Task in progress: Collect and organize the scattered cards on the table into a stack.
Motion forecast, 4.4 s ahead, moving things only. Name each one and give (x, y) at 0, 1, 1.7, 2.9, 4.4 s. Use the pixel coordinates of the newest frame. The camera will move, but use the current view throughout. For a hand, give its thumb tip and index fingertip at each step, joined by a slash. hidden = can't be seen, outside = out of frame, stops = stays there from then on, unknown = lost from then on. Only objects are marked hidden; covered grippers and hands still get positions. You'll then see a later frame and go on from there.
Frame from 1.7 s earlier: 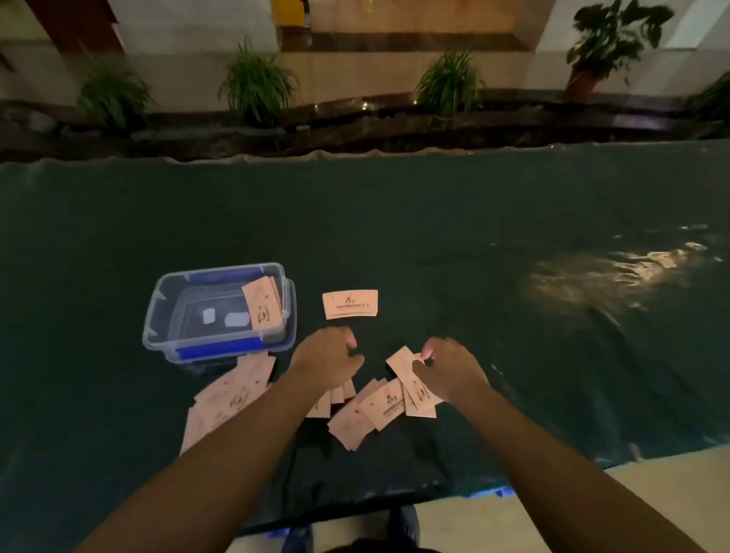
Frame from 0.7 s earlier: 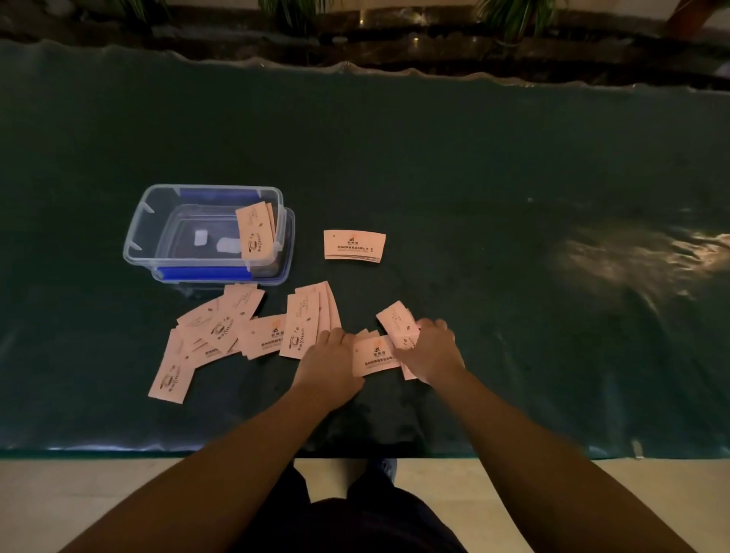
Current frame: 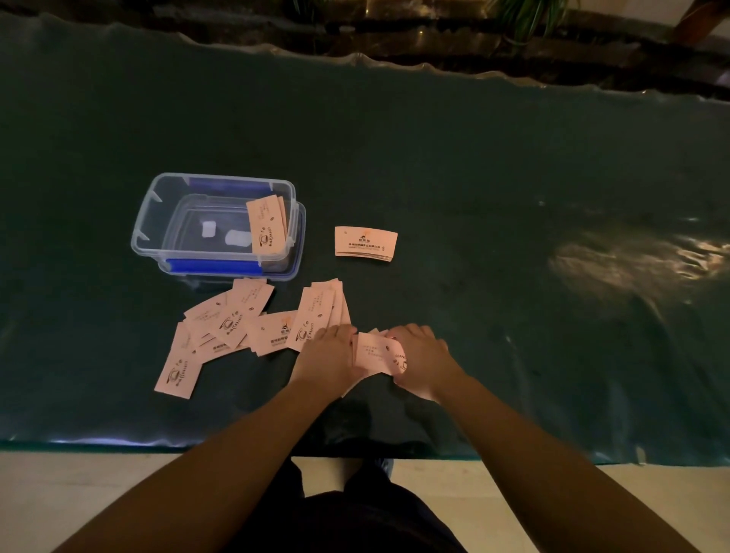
stack of pink cards: (376, 355) (368, 362) (370, 359) (344, 311) (308, 311)
left hand: (368, 368)/(352, 329) (354, 387)/(327, 334) (368, 384)/(351, 344) (329, 324)/(324, 308) (267, 339)/(267, 345)
right hand: (399, 374)/(388, 335) (406, 370)/(374, 340) (397, 375)/(378, 337) (344, 306)/(355, 301) (309, 315)/(308, 297)

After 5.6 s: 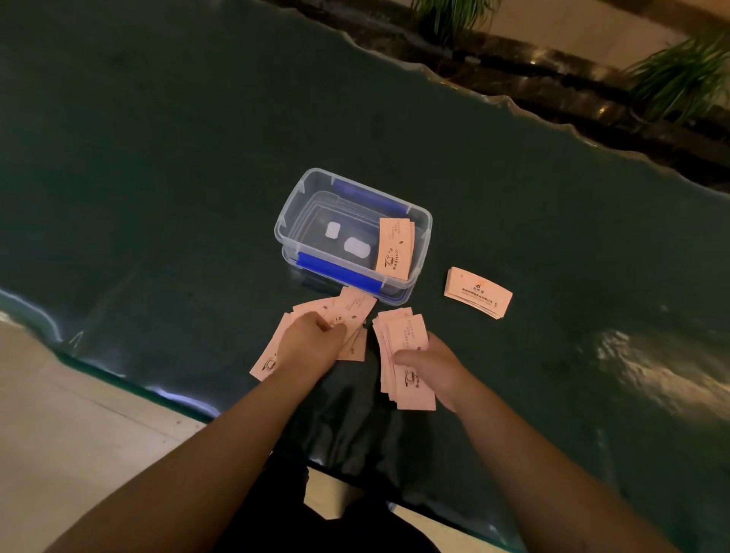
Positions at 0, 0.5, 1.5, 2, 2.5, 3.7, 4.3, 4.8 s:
stack of pink cards: (405, 358) (378, 338) (391, 343) (342, 323) (332, 334) (317, 350) (311, 347) (345, 346)
left hand: (337, 323)/(334, 328) (345, 330)/(340, 312) (302, 337)/(303, 326) (327, 374)/(320, 380) (341, 368)/(338, 354) (293, 340)/(293, 337) (306, 323)/(304, 329) (349, 321)/(341, 326)
right hand: (388, 357)/(401, 335) (365, 332)/(373, 315) (371, 337)/(384, 310) (331, 330)/(326, 301) (328, 344)/(328, 310) (305, 342)/(319, 332) (306, 327)/(323, 325) (354, 329)/(352, 314)

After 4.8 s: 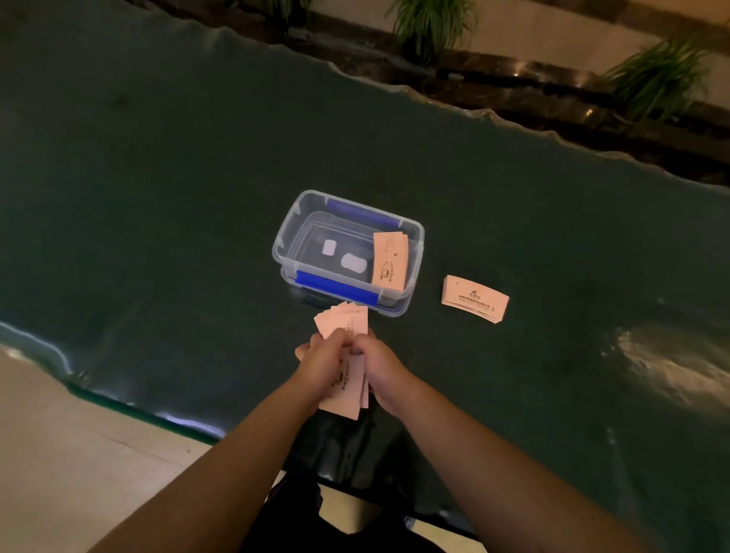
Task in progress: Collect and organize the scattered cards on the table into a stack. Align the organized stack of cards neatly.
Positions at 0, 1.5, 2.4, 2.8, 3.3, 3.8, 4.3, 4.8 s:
stack of pink cards: (344, 359) (497, 290) (479, 293) (478, 297) (488, 326) (476, 340) (473, 343) (471, 344)
left hand: (346, 334)/(340, 340) (483, 277)/(468, 281) (473, 277)/(454, 284) (475, 282)/(458, 278) (504, 315)/(492, 292) (483, 382)/(480, 317) (474, 389)/(467, 315) (477, 382)/(475, 322)
right hand: (352, 342)/(350, 327) (505, 289)/(511, 289) (490, 289)/(501, 300) (489, 303)/(482, 306) (488, 345)/(485, 312) (464, 379)/(481, 323) (466, 389)/(504, 308) (471, 378)/(490, 307)

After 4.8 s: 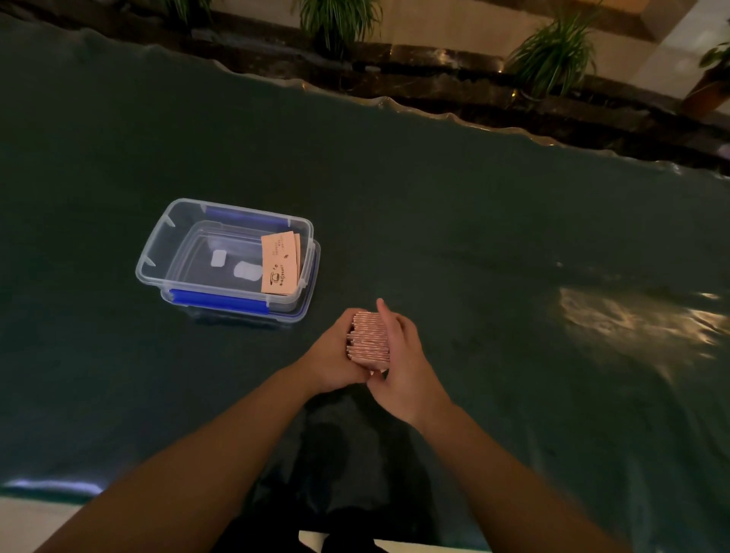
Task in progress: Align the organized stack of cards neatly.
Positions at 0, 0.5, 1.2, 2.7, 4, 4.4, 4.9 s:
left hand: (379, 378)/(374, 316) (379, 371)/(369, 306) (380, 366)/(368, 309) (363, 371)/(343, 289) (358, 369)/(348, 312) (357, 370)/(347, 314) (358, 377)/(347, 318)
right hand: (371, 375)/(380, 299) (370, 370)/(367, 297) (365, 364)/(377, 287) (387, 376)/(408, 310) (378, 372)/(407, 323) (378, 371)/(402, 323) (376, 377)/(395, 330)

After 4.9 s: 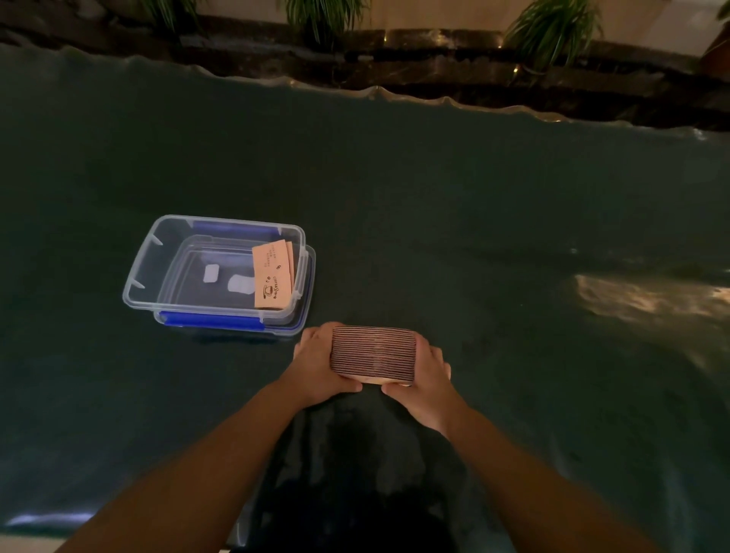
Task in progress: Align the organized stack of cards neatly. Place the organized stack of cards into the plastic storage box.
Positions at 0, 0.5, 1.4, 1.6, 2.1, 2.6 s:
stack of pink cards: (373, 355) (344, 312) (208, 261) (218, 261) (235, 270) (237, 269)
left hand: (363, 389)/(348, 327) (343, 333)/(329, 288) (212, 253)/(220, 251) (221, 250)/(226, 250) (239, 255)/(240, 261) (235, 255)/(237, 258)
right hand: (382, 388)/(400, 336) (339, 361)/(361, 318) (203, 255)/(210, 257) (215, 255)/(226, 262) (232, 263)/(232, 272) (235, 264)/(241, 271)

